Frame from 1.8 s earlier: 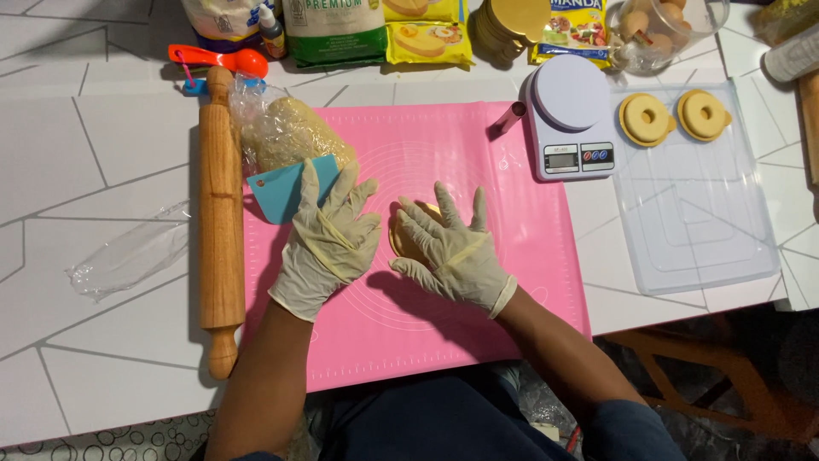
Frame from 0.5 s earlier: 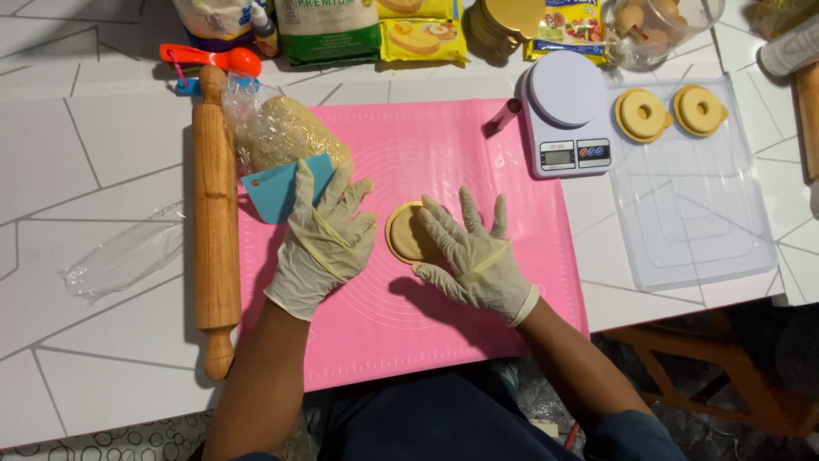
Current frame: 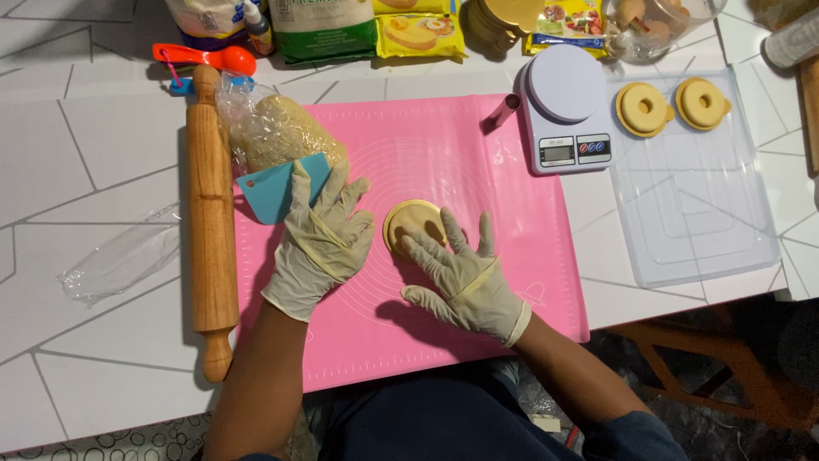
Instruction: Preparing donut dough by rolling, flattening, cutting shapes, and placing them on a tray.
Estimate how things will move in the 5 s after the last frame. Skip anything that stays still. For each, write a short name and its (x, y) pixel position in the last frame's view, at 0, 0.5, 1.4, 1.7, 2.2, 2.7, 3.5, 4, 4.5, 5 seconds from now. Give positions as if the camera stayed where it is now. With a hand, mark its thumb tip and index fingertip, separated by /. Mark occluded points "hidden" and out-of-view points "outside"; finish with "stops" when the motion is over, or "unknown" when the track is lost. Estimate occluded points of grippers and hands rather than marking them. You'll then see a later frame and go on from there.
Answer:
left hand: (375, 232)/(374, 192) (384, 238)/(373, 192) (382, 234)/(376, 197) (378, 234)/(372, 203) (382, 242)/(379, 199) (383, 239)/(373, 190) (375, 231)/(374, 215) (380, 235)/(381, 200) (375, 233)/(374, 210) (390, 241)/(381, 196)
right hand: (403, 296)/(402, 237) (399, 276)/(398, 214) (389, 287)/(388, 228) (398, 290)/(397, 231) (452, 259)/(448, 206) (418, 281)/(415, 223) (409, 283)/(409, 221) (404, 270)/(403, 210) (386, 275)/(385, 217) (405, 270)/(403, 210)

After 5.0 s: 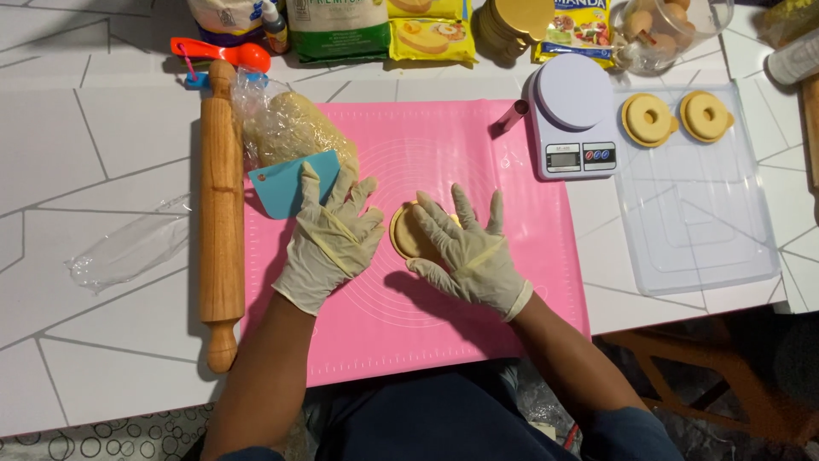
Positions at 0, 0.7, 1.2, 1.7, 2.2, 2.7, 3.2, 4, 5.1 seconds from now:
left hand: (396, 237)/(388, 192) (396, 227)/(382, 180) (387, 232)/(389, 209) (381, 229)/(383, 202) (381, 231)/(377, 222) (385, 235)/(379, 223) (382, 231)/(380, 218) (381, 236)/(379, 222) (385, 237)/(382, 222)
right hand: (410, 266)/(410, 207) (388, 290)/(388, 228) (422, 275)/(430, 210) (408, 291)/(413, 223) (481, 242)/(489, 194) (441, 263)/(453, 201) (443, 272)/(454, 208) (412, 290)/(412, 224) (408, 290)/(405, 223)

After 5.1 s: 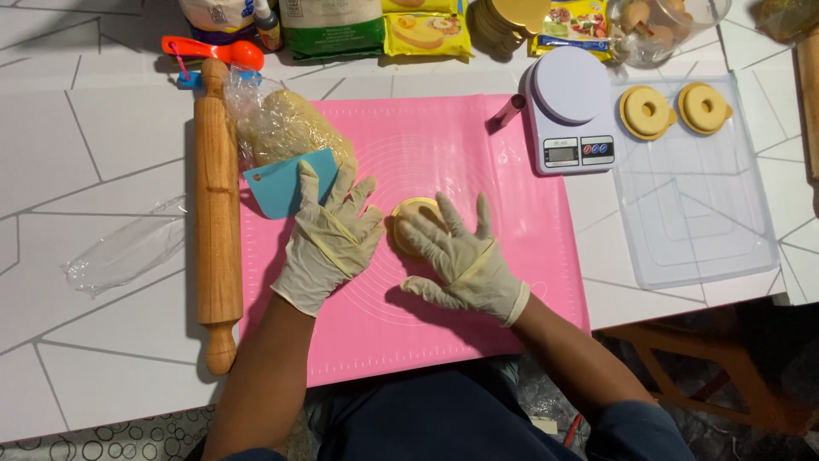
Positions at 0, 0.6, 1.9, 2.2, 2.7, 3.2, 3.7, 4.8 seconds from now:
small metal tube cutter: (511, 110) (511, 110) (511, 110) (511, 110) (485, 140) (430, 223) stops
left hand: (381, 234)/(378, 219) (386, 234)/(387, 209) (375, 232)/(375, 216) (318, 180)/(329, 158) (326, 185)/(311, 158) (329, 184)/(321, 157) (328, 184)/(327, 158) (326, 186)/(339, 163)
right hand: (404, 288)/(401, 220) (392, 291)/(389, 225) (465, 217)/(452, 180) (510, 115)/(512, 76) (482, 151)/(473, 126) (428, 230)/(412, 218) (422, 229)/(409, 218) (425, 229)/(412, 211)

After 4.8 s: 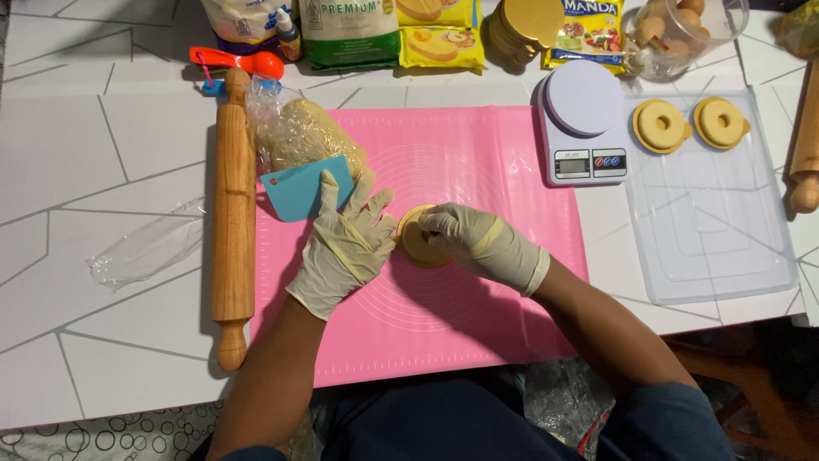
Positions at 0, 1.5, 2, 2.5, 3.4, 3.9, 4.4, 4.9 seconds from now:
small metal tube cutter: (431, 232) (426, 232) (442, 225) (424, 186) (422, 198) (437, 213) (434, 214) (422, 193)
small dough plug: hidden hidden hidden (408, 195) hidden hidden hidden (388, 201)
left hand: (334, 193)/(348, 170) (389, 244)/(397, 220) (386, 237)/(392, 213) (411, 224)/(393, 184) (418, 217)/(407, 188) (436, 230)/(427, 196) (432, 233)/(427, 199) (406, 215)/(399, 184)
right hand: (430, 237)/(418, 219) (424, 242)/(415, 219) (427, 222)/(435, 221) (429, 164)/(426, 164) (492, 150)/(448, 121) (532, 162)/(451, 129) (500, 169)/(438, 142) (423, 204)/(425, 179)

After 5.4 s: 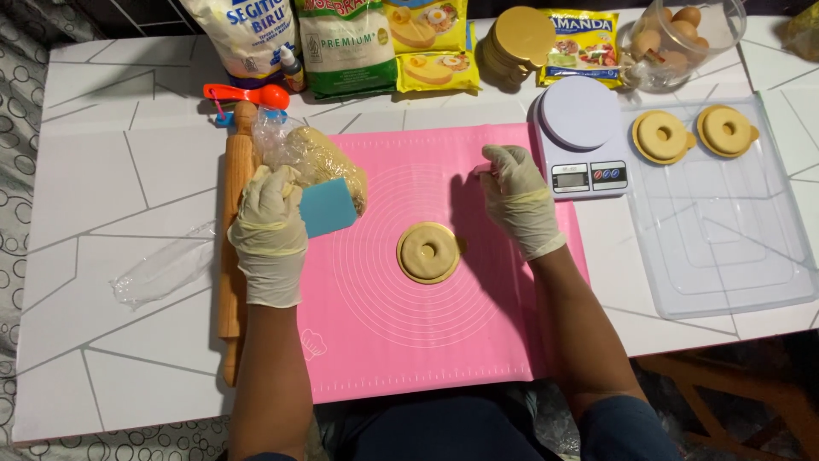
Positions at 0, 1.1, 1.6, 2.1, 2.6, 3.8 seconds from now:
left hand: (298, 186)/(286, 166) (330, 200)/(319, 197) (335, 202)/(321, 179) (361, 225)/(362, 213) (397, 258)/(377, 259) (394, 254)/(372, 260)
right hand: (484, 176)/(486, 151) (472, 178)/(473, 159) (466, 174)/(471, 156) (482, 179)/(486, 153) (472, 255)/(467, 241) (457, 248)/(465, 252)

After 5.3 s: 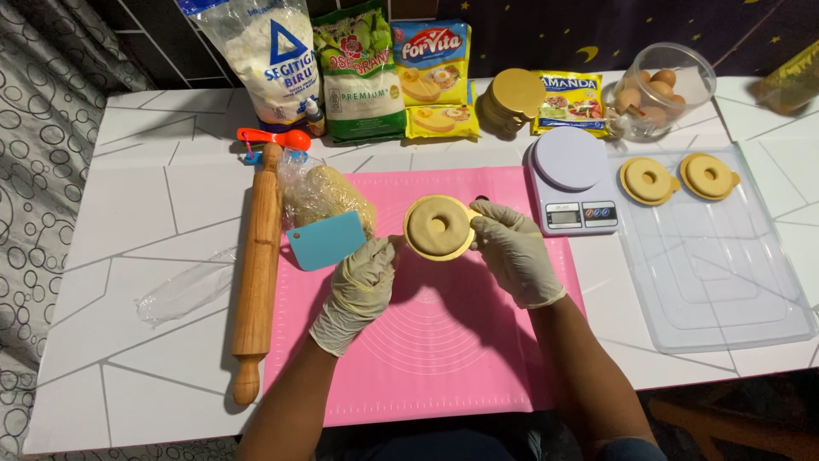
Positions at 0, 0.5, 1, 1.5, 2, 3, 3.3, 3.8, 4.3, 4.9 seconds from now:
dough round on gold cake board: (438, 227) (487, 219) (595, 207) (666, 216) (665, 229) stops
left hand: (396, 266)/(390, 239) (416, 270)/(403, 243) (420, 273)/(406, 252) (409, 269)/(412, 251) (409, 267)/(413, 254) (408, 268)/(413, 255) (409, 267)/(413, 255) (413, 272)/(401, 253) (405, 269)/(398, 253) (319, 240)/(318, 211)
right hand: (469, 219)/(470, 206) (519, 211)/(522, 201) (629, 205)/(634, 200) (694, 220)/(707, 229) (697, 223)/(702, 227) (697, 226)/(699, 225) (731, 218)/(724, 214) (608, 220)/(609, 201) (587, 227)/(592, 225) (492, 254)/(488, 240)

